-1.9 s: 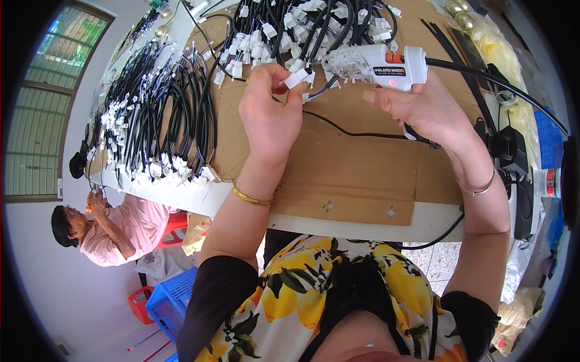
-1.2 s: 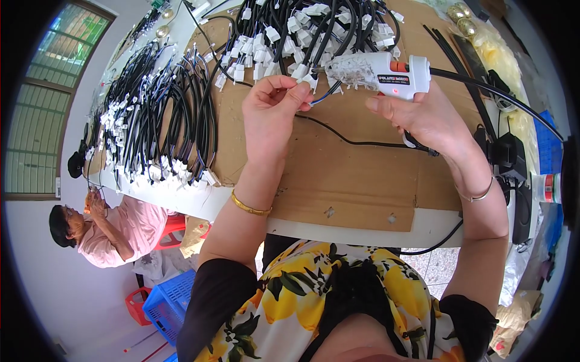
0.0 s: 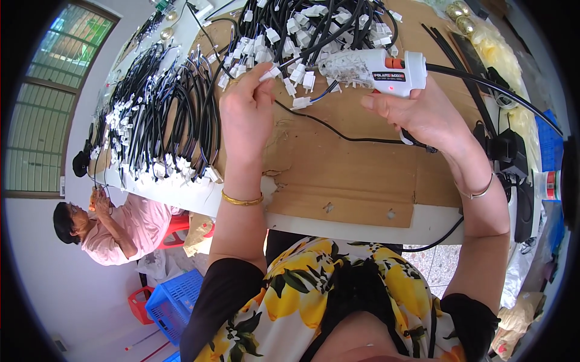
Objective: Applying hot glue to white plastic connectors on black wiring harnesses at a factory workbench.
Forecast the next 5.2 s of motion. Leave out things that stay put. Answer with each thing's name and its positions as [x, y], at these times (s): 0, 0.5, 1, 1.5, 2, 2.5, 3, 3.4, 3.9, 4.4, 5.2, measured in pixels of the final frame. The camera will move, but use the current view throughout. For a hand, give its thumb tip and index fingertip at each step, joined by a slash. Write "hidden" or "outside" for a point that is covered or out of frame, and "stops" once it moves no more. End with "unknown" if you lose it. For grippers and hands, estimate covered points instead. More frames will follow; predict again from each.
white hot glue gun: [380, 71] [379, 67] [387, 63] [379, 74] [373, 77] [371, 79] [376, 75] [371, 78] [372, 79] [373, 77] [376, 74]
black wiring harness with white connector: [317, 48] [316, 67] [340, 73] [324, 59] [316, 69] [315, 71] [341, 53] [341, 57] [344, 55] [345, 52] [345, 46]
left hand: [265, 83]/[267, 69] [283, 88]/[283, 79] [310, 96]/[313, 82] [297, 85]/[293, 71] [298, 89]/[294, 76] [293, 89]/[292, 74] [294, 89]/[291, 74] [294, 89]/[290, 75] [295, 88]/[289, 74] [300, 88]/[293, 74] [297, 89]/[298, 73]
right hand: [370, 100]/[372, 91] [364, 99]/[373, 94] [370, 93]/[376, 90] [368, 105]/[375, 97] [365, 111]/[371, 101] [361, 109]/[368, 96] [364, 107]/[369, 92] [362, 112]/[365, 96] [362, 109]/[369, 95] [361, 106]/[371, 97] [363, 104]/[372, 94]

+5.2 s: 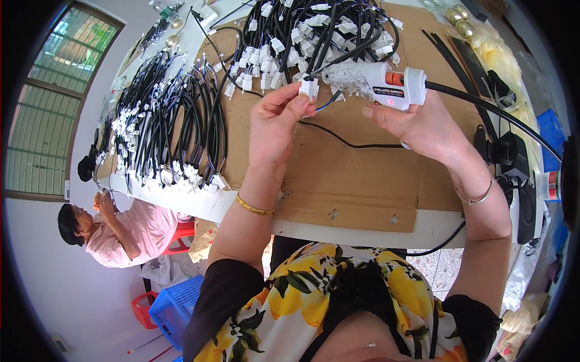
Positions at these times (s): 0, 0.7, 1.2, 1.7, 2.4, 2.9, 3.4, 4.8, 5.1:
white hot glue gun: [379, 83] [379, 82] [379, 81] [378, 80] [386, 73] stops
black wiring harness with white connector: [349, 55] [343, 48] [335, 42] [329, 39] [337, 45] [338, 48] [337, 47] [342, 53] [342, 52]
right hand: [367, 112]/[376, 102] [368, 110]/[376, 100] [369, 109]/[370, 94] [369, 114]/[367, 95] [378, 107]/[385, 111] [376, 108]/[386, 115] [376, 108]/[387, 109] [375, 96]/[382, 94] [375, 97]/[382, 94]

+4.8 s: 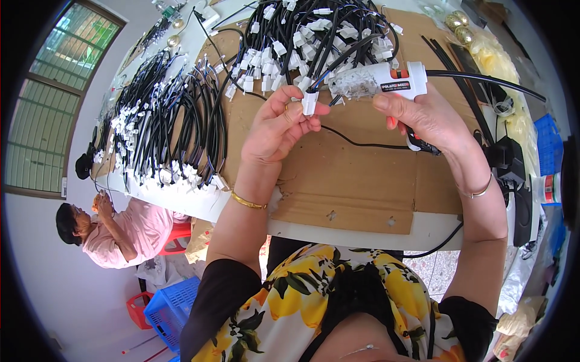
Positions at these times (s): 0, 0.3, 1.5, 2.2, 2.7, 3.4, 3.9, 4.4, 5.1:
white hot glue gun: [383, 81] [384, 81] [387, 76] [398, 64] [402, 71] [383, 83] [376, 93] [374, 89] [396, 75]
black wiring harness with white connector: [343, 58] [342, 57] [341, 55] [325, 63] [320, 63] [313, 75] [308, 76] [308, 77] [323, 76]
right hand: [374, 100]/[381, 99] [374, 101]/[381, 99] [380, 89]/[390, 105] [395, 75]/[395, 99] [388, 93]/[389, 94] [370, 111]/[367, 94] [363, 122]/[370, 100] [364, 117]/[369, 94] [384, 99]/[382, 94]

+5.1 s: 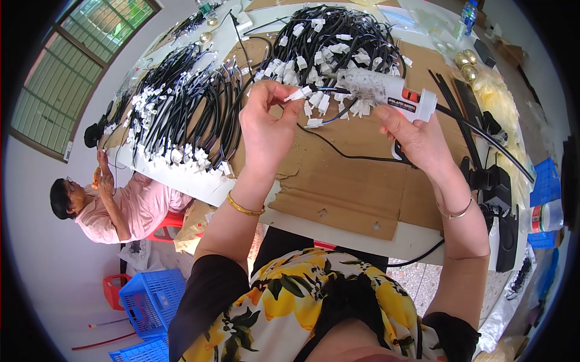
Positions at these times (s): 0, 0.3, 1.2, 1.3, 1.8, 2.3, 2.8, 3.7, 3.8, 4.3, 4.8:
white hot glue gun: [392, 93] [409, 84] [424, 79] [423, 79] [426, 76] [413, 79] [397, 87] [387, 94] stops
black wiring harness with white connector: [335, 90] [348, 89] [324, 5] [314, 14] outside [239, 46] [169, 110] [238, 116] [239, 114] [234, 116] [232, 117]
left hand: [298, 101]/[285, 96] [300, 99]/[298, 101] [257, 11]/[259, 13] [259, 13]/[262, 15] outside unknown
right hand: [379, 110]/[380, 109] [393, 96]/[390, 106] [409, 93]/[399, 99] [406, 94]/[398, 99] [410, 87]/[400, 95] [401, 88]/[396, 107] [385, 97]/[388, 118] [378, 106]/[381, 123] [377, 105]/[379, 123] [383, 100]/[375, 117] [393, 96]/[382, 112]

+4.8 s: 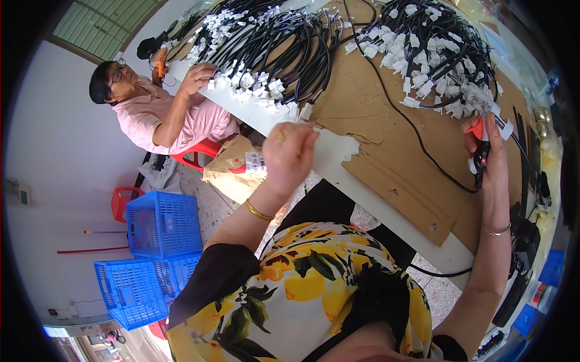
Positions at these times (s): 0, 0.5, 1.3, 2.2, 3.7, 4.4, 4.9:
white hot glue gun: [485, 110] [478, 108] [474, 102] [475, 115] [473, 117] [478, 119] [481, 123]
left hand: [312, 133]/[311, 130] [352, 165]/[358, 163] [327, 133]/[328, 128] [320, 133]/[326, 130] [320, 134]/[327, 131] [196, 83]/[195, 82] [215, 62]/[214, 69]
right hand: [490, 114]/[474, 123] [483, 115]/[469, 122] [475, 115]/[466, 117] [472, 130]/[464, 127] [474, 131]/[465, 131] [478, 133]/[470, 133] [482, 137]/[475, 137]

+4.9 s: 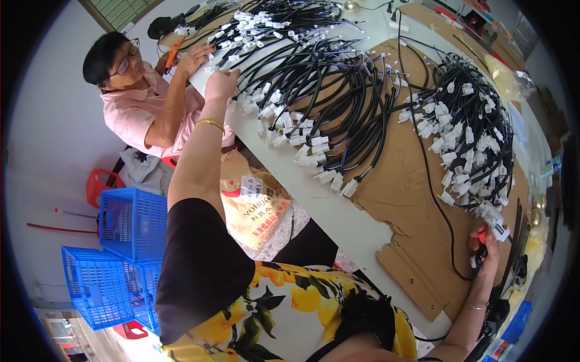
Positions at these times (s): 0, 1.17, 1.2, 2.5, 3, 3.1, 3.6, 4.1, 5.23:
white hot glue gun: [492, 220] [498, 223] [498, 222] [500, 224] [500, 224] [500, 223] [499, 222] [499, 220] [497, 209]
black cable sleeve bunch: hidden [251, 34] [250, 32] [253, 31] [251, 33] [251, 34] [241, 22] hidden hidden
left hand: [238, 72]/[233, 78] [235, 35]/[238, 33] [234, 31]/[238, 29] [263, 42]/[266, 42] [268, 45]/[268, 44] [269, 49]/[269, 47] outside [274, 19]/[279, 11] [363, 254]/[372, 250]
right hand: [490, 234]/[482, 228] [499, 233]/[490, 231] [499, 233]/[490, 231] [500, 235]/[492, 232] [501, 235]/[492, 233] [501, 234]/[492, 232] [500, 233]/[491, 230] [500, 232]/[491, 229] [495, 217]/[486, 214]

